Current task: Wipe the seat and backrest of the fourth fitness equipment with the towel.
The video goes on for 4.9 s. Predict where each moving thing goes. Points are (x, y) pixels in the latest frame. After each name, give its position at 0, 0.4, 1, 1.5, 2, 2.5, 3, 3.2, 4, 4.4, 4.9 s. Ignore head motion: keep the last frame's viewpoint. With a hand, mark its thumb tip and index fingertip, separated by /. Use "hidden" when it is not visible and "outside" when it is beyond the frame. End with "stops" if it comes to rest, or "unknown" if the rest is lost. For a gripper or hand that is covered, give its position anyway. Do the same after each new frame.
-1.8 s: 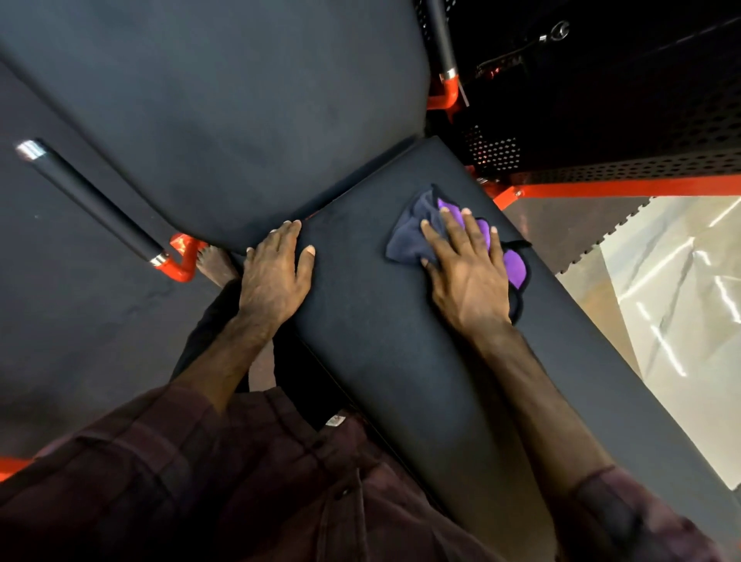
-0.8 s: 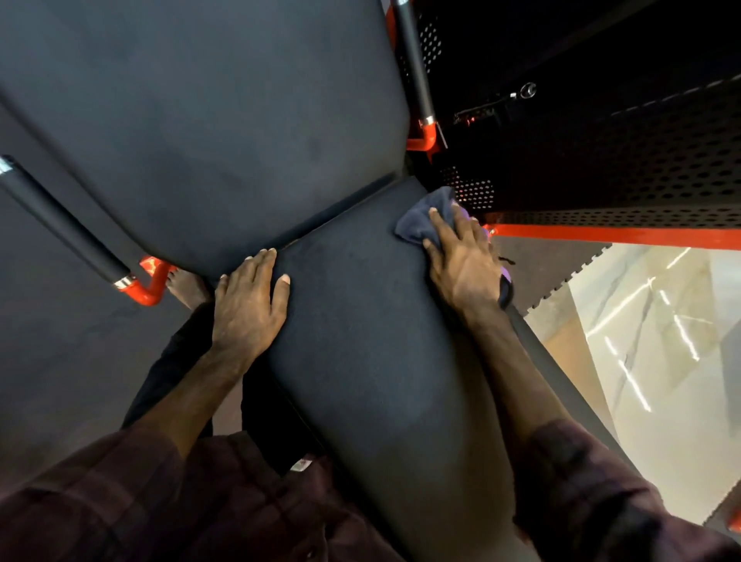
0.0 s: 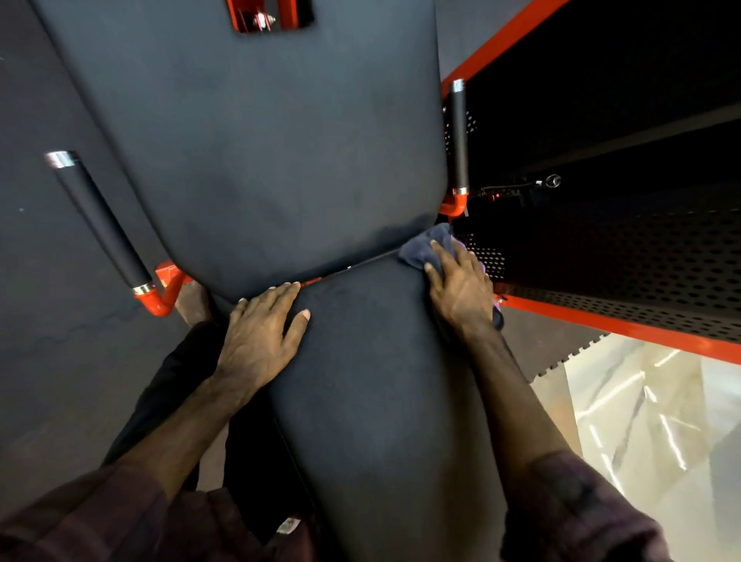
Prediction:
grey and purple towel: (438, 249) (421, 247) (355, 271) (322, 283) (325, 283) (416, 238) (514, 346) (560, 421) outside outside outside
left hand: (303, 312)/(292, 287) (296, 315)/(286, 288) (284, 321)/(273, 294) (265, 327)/(258, 306) (262, 325)/(259, 305) (339, 306)/(333, 278) (449, 371)/(453, 333) (513, 431)/(521, 393) outside outside outside
right hand: (424, 267)/(431, 246) (410, 266)/(412, 245) (341, 295)/(338, 272) (286, 301)/(299, 285) (313, 298)/(314, 277) (409, 250)/(418, 241) (526, 354)/(522, 350) (569, 427)/(564, 418) outside outside outside

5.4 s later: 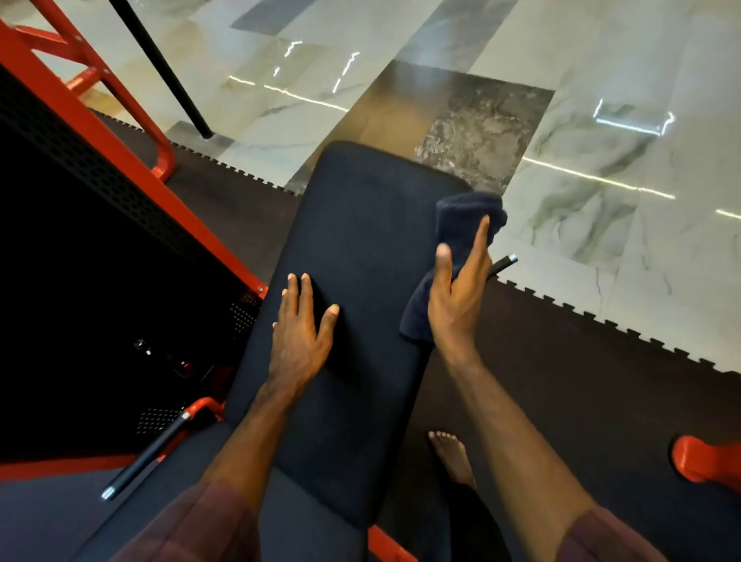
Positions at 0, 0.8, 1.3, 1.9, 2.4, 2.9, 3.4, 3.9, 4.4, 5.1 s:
grey and purple towel: (461, 238) (401, 426) (342, 483) (272, 550) (343, 470) (275, 441) (227, 415) (141, 498) outside outside
left hand: (334, 311)/(305, 279) (330, 424)/(309, 386) (301, 499)/(287, 456) (208, 539)/(210, 505) (257, 553)/(243, 521) (245, 541)/(229, 512) outside/(180, 555) outside outside unknown
right hand: (443, 247)/(480, 226) (390, 435)/(420, 422) unknown

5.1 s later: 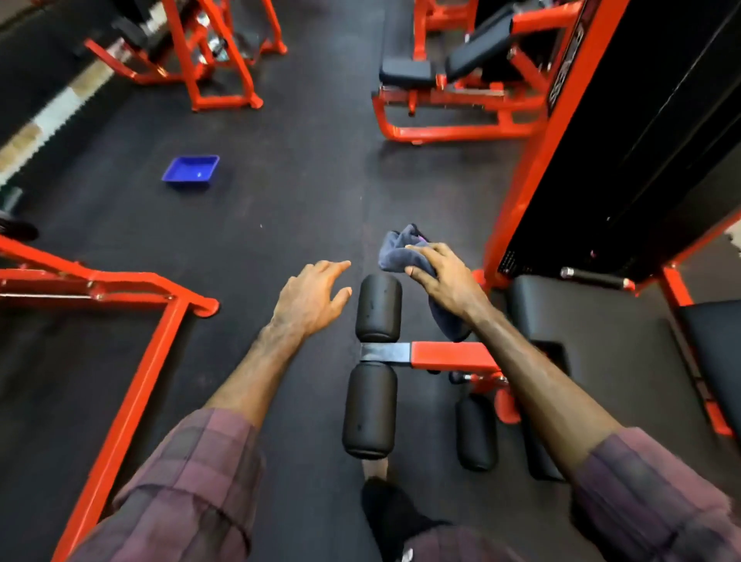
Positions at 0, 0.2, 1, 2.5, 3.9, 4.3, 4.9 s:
grey and purple towel: (408, 257) (384, 325) (383, 389) (376, 392) (374, 368) (372, 380) (378, 372)
left hand: (346, 288)/(344, 260) (348, 340)/(348, 320) (353, 387)/(354, 366) (358, 389)/(352, 364) (353, 396)/(350, 375) (359, 396)/(341, 375) (353, 394)/(347, 377)
right hand: (407, 268)/(406, 248) (384, 340)/(387, 322) (374, 403)/(393, 386) (363, 419)/(375, 394) (366, 389)/(377, 366) (364, 392)/(374, 368) (374, 387)/(384, 365)

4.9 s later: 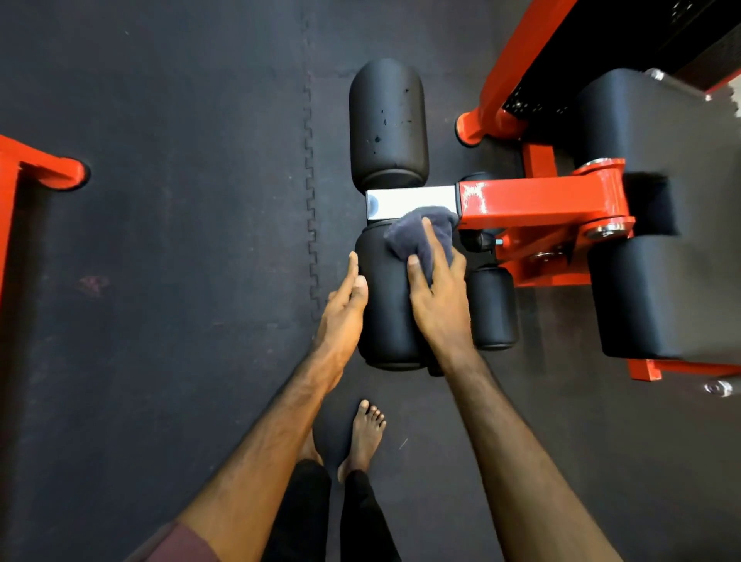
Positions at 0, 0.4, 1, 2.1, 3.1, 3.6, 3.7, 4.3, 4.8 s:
grey and purple towel: (421, 236) (415, 269) (421, 240) (410, 232) (417, 174) (388, 115) (388, 80) (418, 70) (414, 62)
left hand: (372, 280)/(354, 253) (392, 291)/(348, 260) (379, 300)/(351, 262) (369, 290)/(361, 254) (349, 252)/(358, 229) (360, 144)/(363, 135) (364, 144)/(354, 127) (365, 143)/(349, 129) (369, 148)/(365, 153)
right hand: (414, 263)/(432, 223) (401, 288)/(417, 245) (410, 265)/(430, 223) (400, 268)/(413, 219) (411, 212)/(422, 166) (365, 124)/(377, 93) (363, 94)/(373, 63) (413, 54)/(428, 56) (403, 72)/(421, 50)

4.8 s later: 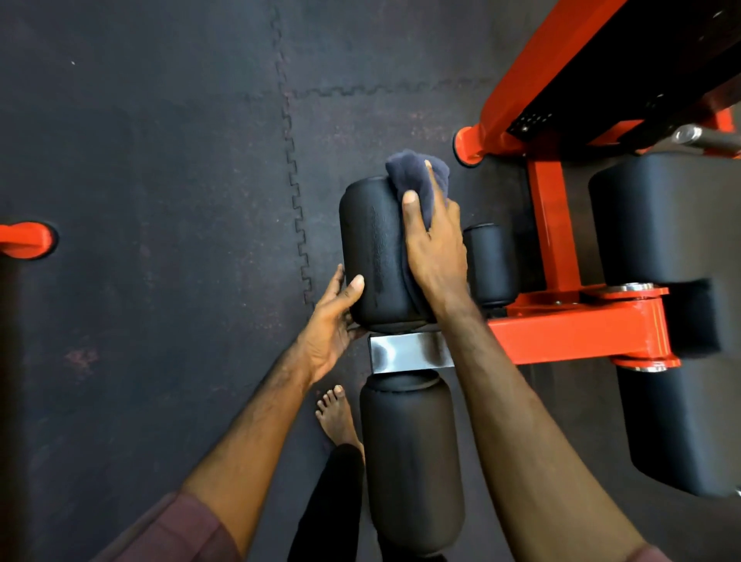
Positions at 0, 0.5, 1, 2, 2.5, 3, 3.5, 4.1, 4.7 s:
grey and purple towel: (417, 191) (416, 181) (402, 167) (416, 190) (389, 170) (407, 173) (395, 166) (415, 170) (400, 223)
left hand: (368, 284)/(362, 267) (399, 276)/(350, 260) (364, 268)/(352, 258) (406, 258)/(349, 242) (373, 263)/(362, 246) (394, 256)/(344, 241) (367, 261)/(377, 261) (411, 256)/(353, 253) (383, 278)/(357, 267)
right hand: (404, 208)/(424, 171) (409, 192)/(423, 159) (383, 207)/(400, 162) (409, 206)/(421, 171) (377, 198)/(384, 151) (396, 194)/(407, 154) (384, 191)/(392, 148) (408, 183)/(418, 150) (383, 264)/(394, 207)

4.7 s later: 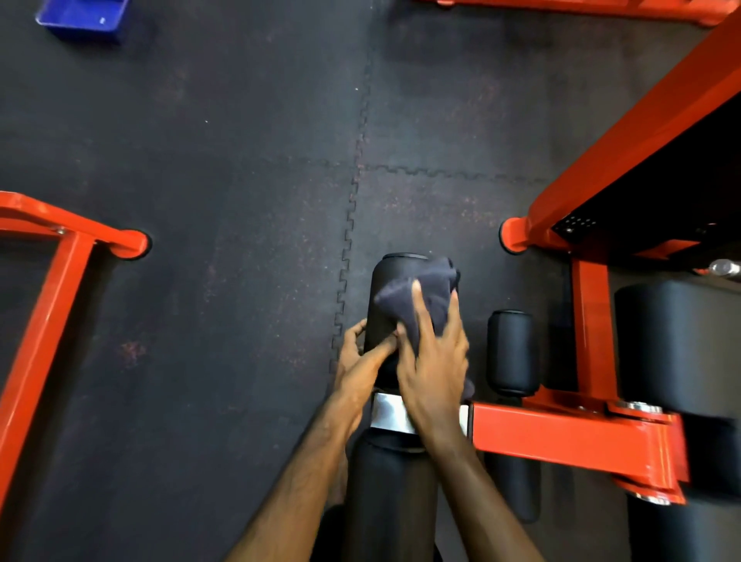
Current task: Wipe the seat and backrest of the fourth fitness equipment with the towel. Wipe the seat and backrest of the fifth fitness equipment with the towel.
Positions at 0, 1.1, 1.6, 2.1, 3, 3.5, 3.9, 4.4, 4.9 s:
grey and purple towel: (419, 298) (405, 325) (429, 317) (406, 309) (387, 334) (416, 24) outside outside outside
left hand: (398, 341)/(378, 326) (396, 342)/(387, 330) (399, 336)/(372, 319) (391, 338)/(389, 335) (320, 332)/(321, 305) outside outside outside outside
right hand: (398, 329)/(416, 284) (392, 333)/(412, 295) (417, 317)/(436, 296) (393, 325)/(409, 284) (383, 384)/(371, 329) (401, 36)/outside outside outside outside

